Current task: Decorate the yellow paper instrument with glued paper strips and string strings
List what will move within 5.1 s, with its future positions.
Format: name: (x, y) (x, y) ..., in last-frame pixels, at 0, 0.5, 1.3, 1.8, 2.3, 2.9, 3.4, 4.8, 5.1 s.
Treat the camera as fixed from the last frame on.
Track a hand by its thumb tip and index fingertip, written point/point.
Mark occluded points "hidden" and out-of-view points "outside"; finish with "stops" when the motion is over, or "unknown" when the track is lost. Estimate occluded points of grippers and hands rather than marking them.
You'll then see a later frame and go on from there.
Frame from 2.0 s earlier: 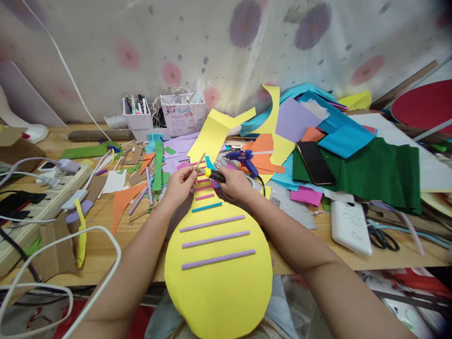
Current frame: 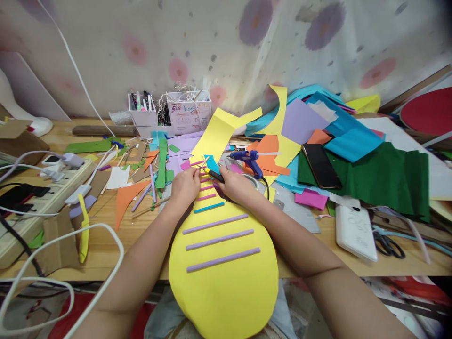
black and yellow utility knife: (216, 176) (216, 175) (217, 174) (218, 173) (216, 175) (217, 173) (222, 145) stops
thin wooden stick: (203, 164) (203, 164) (203, 161) (197, 160) (201, 164) (196, 159) (190, 157) (206, 171) (209, 172)
left hand: (198, 172)/(200, 173) (198, 171)/(200, 174) (197, 168)/(198, 171) (193, 169)/(196, 175) (199, 171)/(201, 176) (190, 161)/(192, 168) (188, 164)/(192, 169) (202, 178)/(203, 178) (206, 176)/(204, 177)
right hand: (214, 181)/(216, 173) (215, 181)/(218, 174) (216, 180)/(218, 173) (215, 176)/(219, 171) (214, 180)/(216, 170) (217, 176)/(221, 169) (225, 154)/(230, 145) (207, 180)/(209, 177) (205, 178)/(205, 176)

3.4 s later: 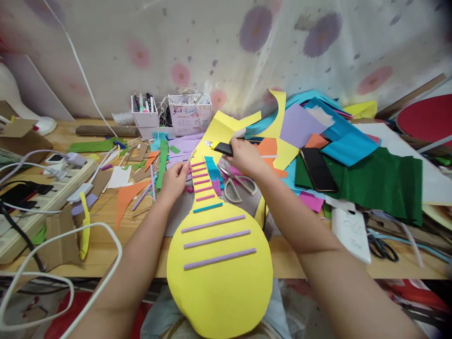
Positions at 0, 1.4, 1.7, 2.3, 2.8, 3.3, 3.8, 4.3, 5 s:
thin wooden stick: (190, 158) (205, 173) (208, 174) (213, 176) (214, 177) (204, 165) (200, 173) (206, 170) (215, 166)
left hand: (188, 165)/(192, 170) (201, 179)/(203, 180) (205, 178)/(203, 179) (216, 181)/(208, 180) (218, 181)/(209, 181) (216, 176)/(200, 171) (206, 182)/(200, 174) unknown
right hand: (224, 156)/(230, 147) (206, 182)/(208, 178) (205, 179)/(205, 178) (208, 182)/(208, 181) (212, 182)/(208, 183) (215, 170)/(221, 170) (210, 182)/(213, 180) (224, 165)/(230, 178) (222, 166)/(219, 168)

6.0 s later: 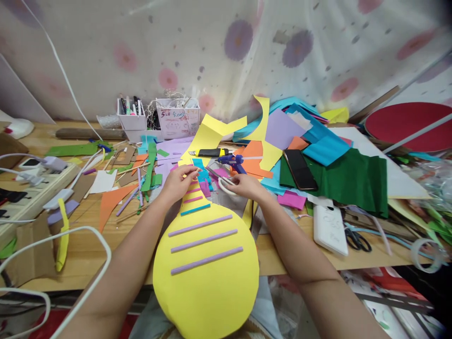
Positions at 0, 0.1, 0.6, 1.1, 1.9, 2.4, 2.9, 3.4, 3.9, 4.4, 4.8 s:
thin wooden stick: (196, 170) (196, 171) (198, 171) (196, 171) (190, 165) (167, 158) (160, 164) (157, 161) (188, 171) (194, 169) (198, 167)
white-handled scissors: (225, 182) (227, 181) (216, 182) (215, 183) (223, 175) (223, 179) (222, 191) stops
small pink paper piece: hidden hidden hidden hidden hidden (174, 173) (174, 173) (171, 162) (206, 171) (198, 175) (198, 176)
left hand: (197, 172)/(200, 171) (197, 172)/(200, 171) (198, 172)/(201, 173) (198, 173)/(201, 176) (189, 167)/(193, 165) (171, 158)/(169, 155) (165, 165)/(164, 166) (167, 161)/(164, 163) (194, 165)/(194, 170) (199, 171)/(199, 168) (199, 168)/(202, 170)
right hand: (224, 185)/(232, 188) (228, 183)/(231, 187) (211, 190)/(223, 184) (211, 192)/(220, 188) (220, 180)/(227, 182) (225, 185)/(233, 181) (194, 178)/(191, 172) (196, 182)/(194, 182) (203, 168)/(205, 168) (197, 174)/(201, 168) (196, 173)/(203, 168)

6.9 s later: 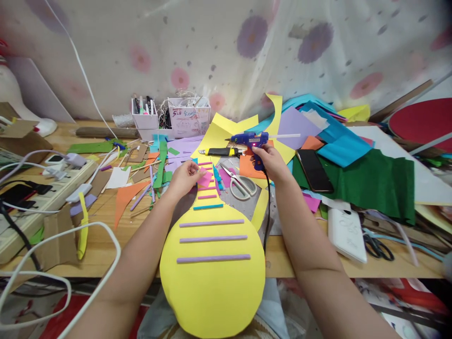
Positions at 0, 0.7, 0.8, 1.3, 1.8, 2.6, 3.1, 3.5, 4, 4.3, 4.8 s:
thin wooden stick: hidden hidden hidden hidden hidden (210, 170) (213, 172) (212, 167) (206, 167) stops
small pink paper piece: (205, 179) (204, 179) (203, 180) (201, 180) (189, 178) (209, 186) (212, 186) (212, 187) (208, 183) (199, 180) (201, 181)
blue hot glue gun: (253, 140) (238, 147) (232, 149) (222, 155) (228, 150) (224, 155) (229, 154) (230, 154) (231, 151) (239, 155) (235, 160)
right hand: (251, 147)/(254, 149) (232, 157)/(236, 155) (227, 157)/(229, 156) (217, 161)/(219, 161) (220, 158)/(222, 156) (211, 175)/(219, 161) (213, 170)/(220, 164) (213, 171)/(221, 163) (220, 158)/(226, 158) (234, 163)/(239, 169) (231, 171)/(237, 174)

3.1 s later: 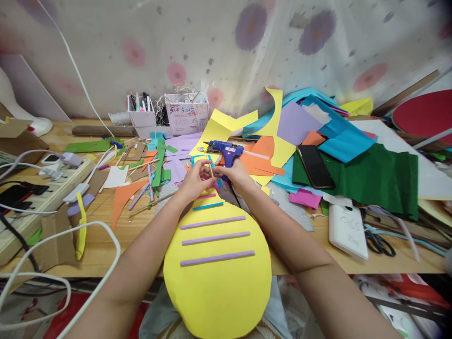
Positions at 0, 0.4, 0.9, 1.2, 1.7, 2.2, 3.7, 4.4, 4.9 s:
thin wooden stick: (211, 169) (211, 164) (205, 165) (198, 164) (201, 164) (202, 164) (199, 163) (208, 166) (212, 167)
small pink paper piece: (210, 185) (211, 185) (207, 182) (197, 178) (200, 180) (201, 179) (195, 179) (199, 185) (198, 184)
blue hot glue gun: (227, 151) (228, 151) (230, 148) (237, 152) (234, 157) (234, 157) (245, 151) (244, 157) (244, 157)
left hand: (218, 179)/(213, 164) (217, 179)/(212, 158) (210, 175)/(206, 160) (201, 173)/(196, 158) (204, 174)/(200, 159) (205, 175)/(201, 159) (203, 172)/(198, 157) (211, 176)/(208, 160) unknown
right hand: (212, 168)/(219, 161) (211, 168)/(219, 160) (219, 155)/(224, 155) (233, 160)/(238, 167) (229, 169)/(236, 172) (229, 168)/(234, 171) (238, 156)/(244, 160) (219, 166)/(224, 170) (212, 172)/(214, 175)

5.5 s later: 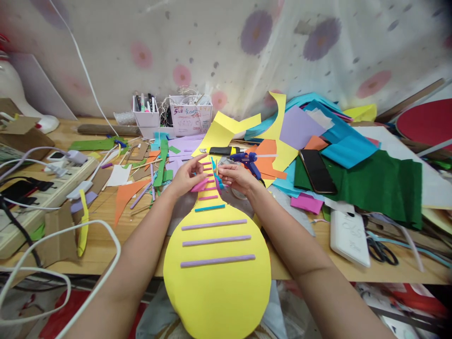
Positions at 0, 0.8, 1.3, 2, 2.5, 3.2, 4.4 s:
small pink paper piece: (199, 185) (201, 166) (211, 169) (211, 172) (215, 182) (216, 182) (217, 177)
left hand: (209, 175)/(208, 156) (203, 163)/(192, 159) (211, 164)/(212, 169) (214, 167)/(214, 173) (217, 168)/(215, 170) (218, 175)/(216, 179) (212, 164)/(213, 166)
right hand: (217, 172)/(218, 172) (213, 171)/(213, 173) (211, 172)/(212, 174) (214, 174)/(213, 177) (213, 174)/(213, 179) (213, 171)/(218, 163) (216, 164)/(222, 161)

